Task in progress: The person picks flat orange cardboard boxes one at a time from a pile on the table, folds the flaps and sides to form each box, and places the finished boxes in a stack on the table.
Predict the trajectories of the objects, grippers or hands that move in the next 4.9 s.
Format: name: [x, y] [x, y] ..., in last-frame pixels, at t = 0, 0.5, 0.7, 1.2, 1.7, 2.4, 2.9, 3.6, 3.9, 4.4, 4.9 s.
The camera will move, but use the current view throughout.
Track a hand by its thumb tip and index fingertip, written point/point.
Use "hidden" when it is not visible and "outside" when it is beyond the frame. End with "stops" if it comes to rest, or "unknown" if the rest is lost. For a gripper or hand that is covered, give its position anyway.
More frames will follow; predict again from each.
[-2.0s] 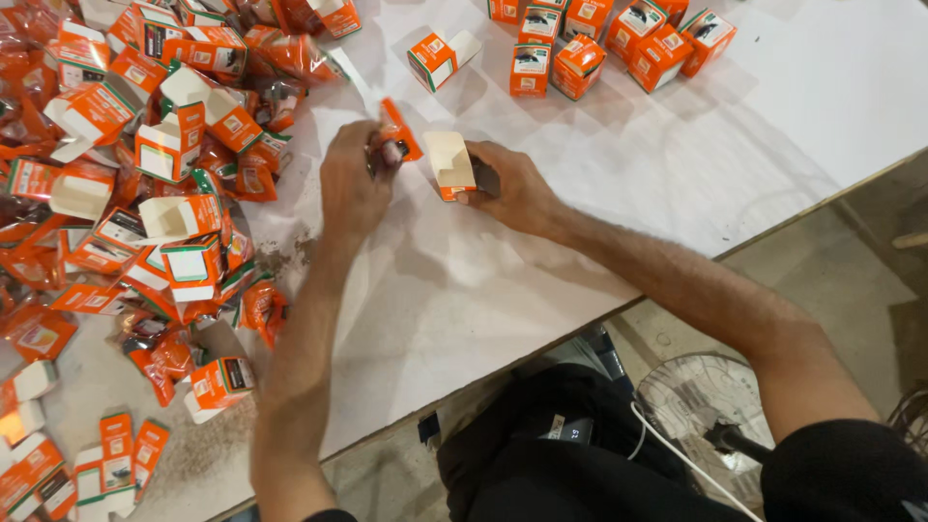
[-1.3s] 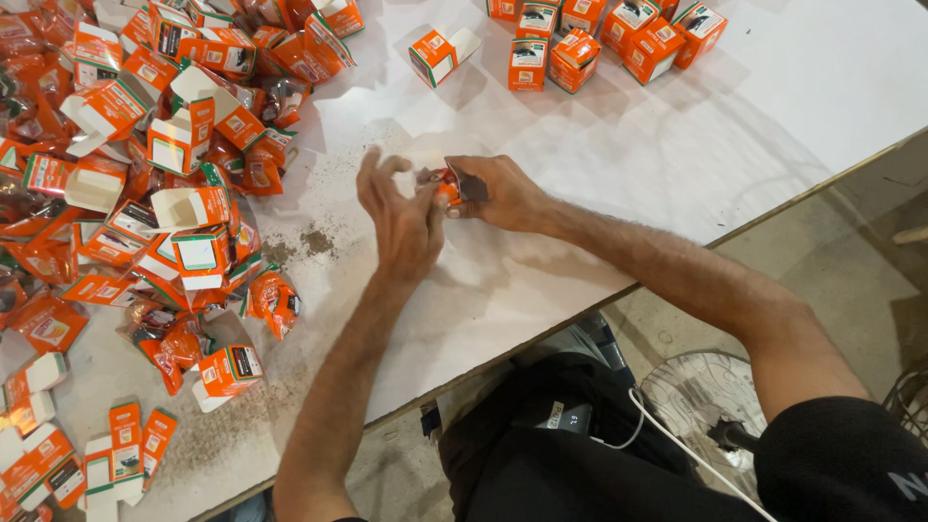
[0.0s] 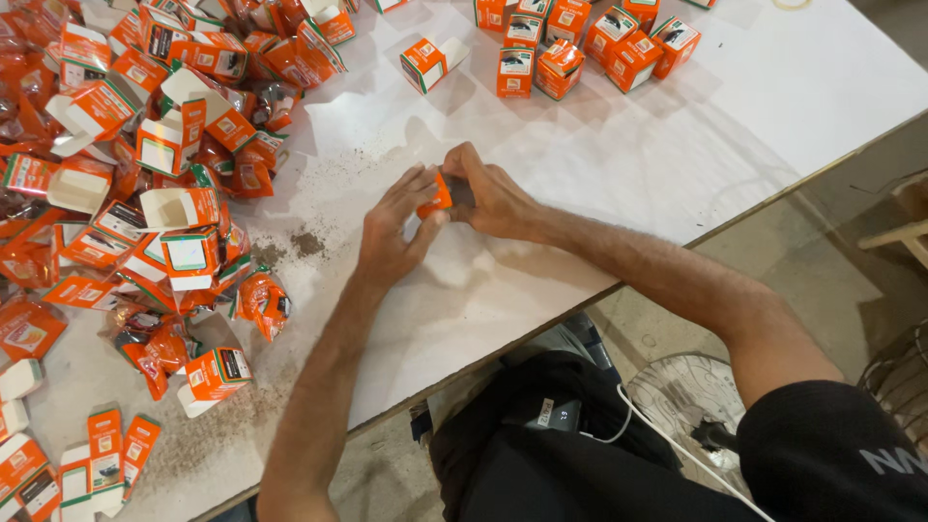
small orange cardboard box: [439, 194] [438, 195] [418, 186] [348, 164] [348, 164] [348, 164] [348, 164] [399, 176] [417, 187] [400, 183] [400, 183]
small orange cardboard box: [558, 68] [558, 68] [558, 68] [462, 172] [449, 192] [445, 200] [440, 201] [435, 201] [453, 187] [452, 189] [462, 184]
left hand: [436, 211]/[436, 187] [434, 216]/[429, 212] [412, 197]/[413, 188] [456, 213]/[443, 183] [435, 202]/[437, 185] [437, 211]/[435, 204] [441, 220]/[439, 211] [396, 181]/[393, 163] [410, 182]/[404, 168] [460, 208]/[442, 170] [458, 205]/[438, 171]
right hand: [437, 219]/[451, 170] [437, 224]/[440, 169] [459, 178]/[469, 98] [465, 196]/[462, 144] [452, 221]/[438, 164] [449, 226]/[425, 172] [446, 220]/[443, 181] [448, 217]/[424, 170] [450, 210]/[437, 153] [443, 219]/[454, 118] [464, 169]/[440, 168]

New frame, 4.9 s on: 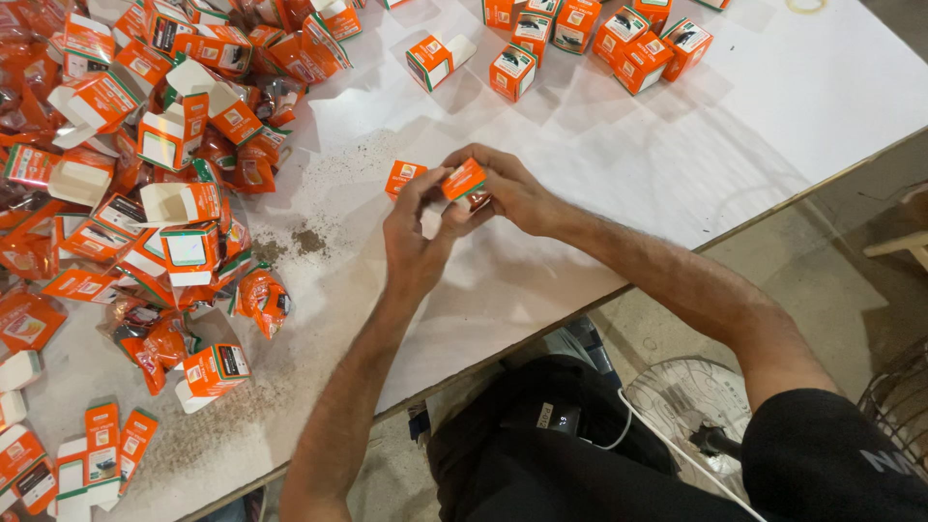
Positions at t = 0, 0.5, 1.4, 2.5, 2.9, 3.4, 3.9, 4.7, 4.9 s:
small orange cardboard box: [405, 180] [405, 180] [405, 180] [481, 93] [538, 41] stops
small orange cardboard box: [465, 184] [459, 207] [467, 204] [536, 106] [566, 63] stops
small orange cardboard box: [431, 61] [431, 61] [431, 61] [431, 61] [457, 73] [434, 150] [451, 194] [423, 197] [426, 198]
orange plastic packet with a part: hidden hidden hidden hidden hidden [345, 121] [418, 186] [414, 186] [418, 194]
left hand: [461, 205]/[442, 169] [445, 209]/[445, 191] [470, 227]/[465, 217] [406, 112]/[380, 71] [461, 107]/[433, 52] [350, 118]/[329, 103] [428, 213]/[412, 191] [419, 182]/[421, 178] [410, 190]/[418, 189]
right hand: [468, 168]/[444, 167] [459, 197]/[451, 195] [478, 173]/[446, 191] [482, 121]/[469, 86] [468, 100]/[484, 53] [444, 178]/[437, 128] [447, 226]/[437, 180] [437, 224]/[429, 171] [440, 220]/[423, 180]

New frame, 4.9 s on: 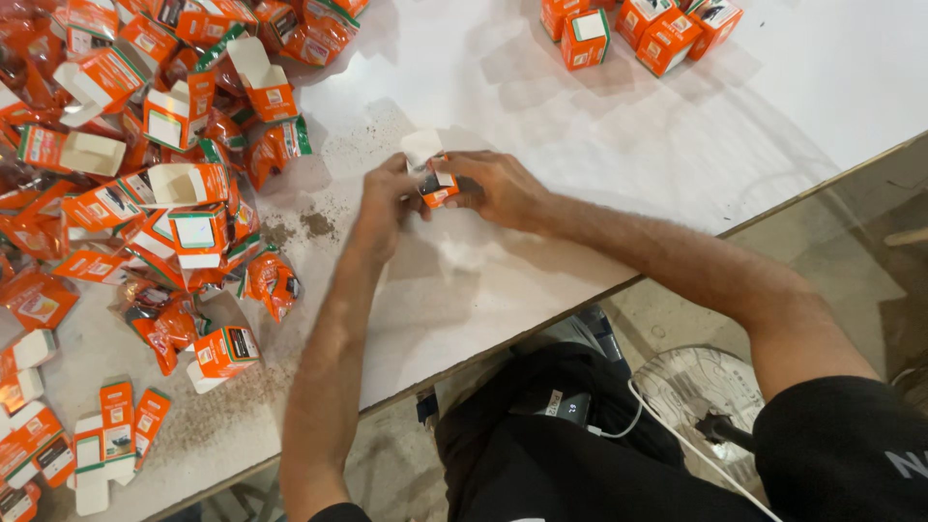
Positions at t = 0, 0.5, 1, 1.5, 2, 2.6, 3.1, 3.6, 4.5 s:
small orange cardboard box: [436, 181] [439, 180] [447, 181] [495, 78] [518, 25] stops
small orange cardboard box: [197, 235] [197, 235] [197, 235] [197, 235] [428, 201] [435, 189] [439, 194] [427, 192] [429, 198]
orange plastic packet with a part: [270, 283] [270, 283] [270, 283] [270, 283] [270, 283] [384, 198] [423, 177] [417, 183] hidden
left hand: [420, 172]/[427, 172] [435, 190]/[432, 163] [444, 196]/[440, 189] [255, 223]/[166, 237] [346, 277]/[317, 225] [410, 220]/[370, 216] [413, 200]/[418, 183] [414, 172]/[416, 161] [436, 218]/[426, 190]
right hand: [450, 204]/[433, 163] [441, 204]/[447, 162] [446, 205]/[447, 171] [479, 152]/[469, 103] [439, 227]/[416, 178] [445, 220]/[435, 175] [435, 226]/[433, 186] [430, 217]/[428, 163] [431, 222]/[431, 144]

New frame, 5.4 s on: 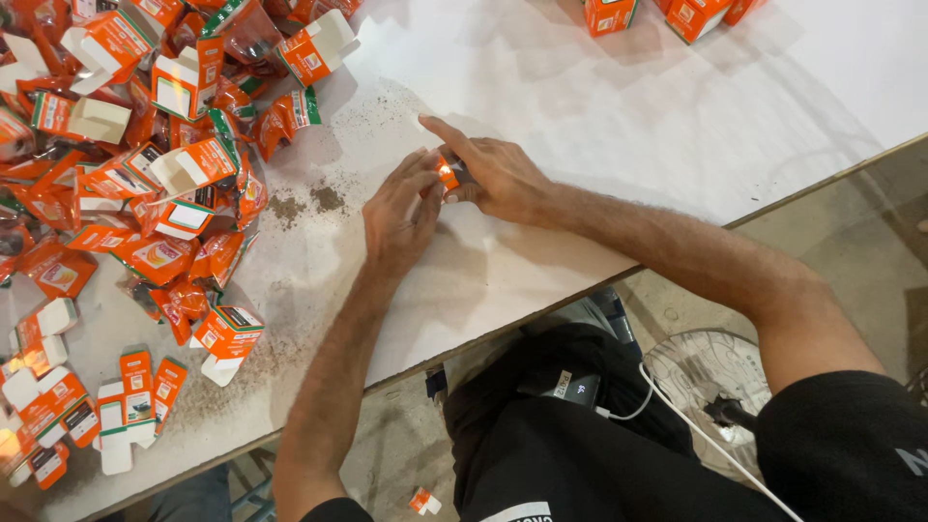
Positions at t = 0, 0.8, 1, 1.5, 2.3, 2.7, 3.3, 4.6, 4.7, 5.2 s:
small orange cardboard box: [450, 171] [437, 183] [477, 78] [534, 1] stops
small orange cardboard box: [196, 165] [196, 165] [261, 158] [423, 140] [462, 160] [455, 168] [430, 171] [433, 167] [429, 170] [510, 21]
small orange cardboard box: [310, 54] [310, 54] [310, 54] [310, 54] [310, 54] [310, 54] [310, 54] [310, 54] [310, 54] [342, 46]
orange plastic packet with a part: [287, 117] [287, 117] [287, 117] [287, 117] [430, 161] [433, 165] hidden hidden hidden hidden
left hand: [435, 185]/[432, 174] [424, 214]/[424, 179] [277, 160]/[202, 149] [344, 128]/[302, 83] [433, 182]/[427, 155] [437, 159]/[424, 139] [427, 154]/[424, 129] [434, 190]/[437, 175] [431, 197]/[434, 176] [346, 68]/[324, 7]
right hand: [443, 207]/[425, 112] [463, 183]/[427, 134] [477, 131]/[463, 65] [437, 172]/[428, 120] [452, 199]/[443, 151] [443, 199]/[437, 154] [450, 195]/[433, 131] [447, 191]/[439, 149] [445, 195]/[425, 156] [461, 144]/[460, 81]

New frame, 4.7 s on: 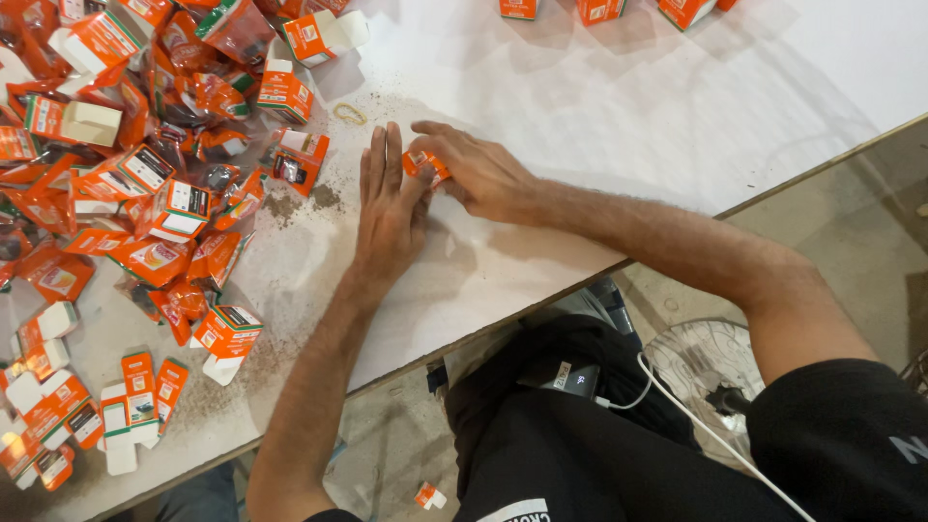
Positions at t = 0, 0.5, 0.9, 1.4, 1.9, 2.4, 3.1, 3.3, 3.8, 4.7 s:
small orange cardboard box: [425, 165] [503, 12] stops
small orange cardboard box: [315, 38] [336, 43] [435, 142] [444, 136] [452, 158] [433, 160] [429, 167] [429, 166] [434, 159] [445, 74]
orange plastic packet with a part: [296, 160] [296, 160] [296, 160] [378, 154] [434, 152] [420, 149] [419, 157] hidden hidden hidden
left hand: [428, 193]/[431, 171] [340, 65]/[316, 4] [308, 182]/[312, 124] [398, 162]/[381, 141] [436, 174]/[424, 142] [422, 155]/[410, 132] [414, 151]/[415, 145] [414, 155]/[414, 134] [428, 174]/[423, 163] [308, 92]/[270, 54]
right hand: [442, 190]/[420, 151] [457, 139]/[454, 75] [441, 161]/[428, 105] [436, 174]/[434, 89] [436, 190]/[418, 139] [439, 192]/[421, 134] [443, 185]/[426, 154] [439, 186]/[431, 144] [437, 188]/[425, 125] [465, 89]/[439, 79]

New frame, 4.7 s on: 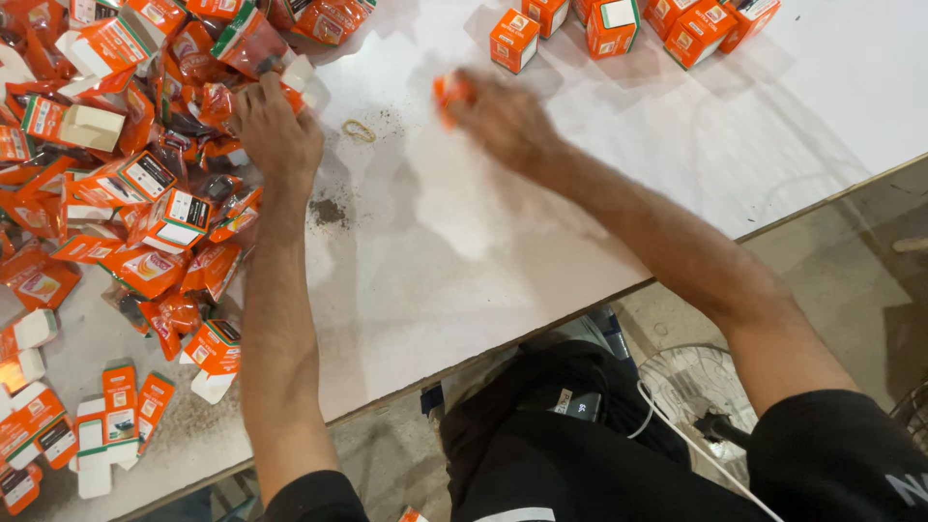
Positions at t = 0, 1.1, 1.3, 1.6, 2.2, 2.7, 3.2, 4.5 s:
small orange cardboard box: [452, 97] [539, 21] stops
small orange cardboard box: [290, 94] [428, 163] [438, 175] [430, 175] [421, 181] [431, 175] [436, 169] [503, 45]
small orange cardboard box: [175, 222] [175, 222] [175, 222] [175, 222] [175, 222] [175, 222] [175, 222] [201, 168]
orange plastic packet with a part: hidden [345, 146] [411, 171] [412, 173] hidden hidden hidden hidden
left hand: [311, 106]/[275, 68] [369, 151]/[341, 142] [416, 187]/[415, 163] [412, 174]/[409, 151] [411, 165]/[414, 161] [409, 172]/[417, 146] [426, 183]/[421, 177] [238, 172]/[176, 156]
right hand: [469, 111]/[444, 100] [427, 196]/[421, 149] [424, 205]/[416, 162] [424, 209]/[421, 161] [434, 200]/[420, 158] [433, 197]/[427, 160] [434, 199]/[435, 148] [417, 191]/[396, 137]

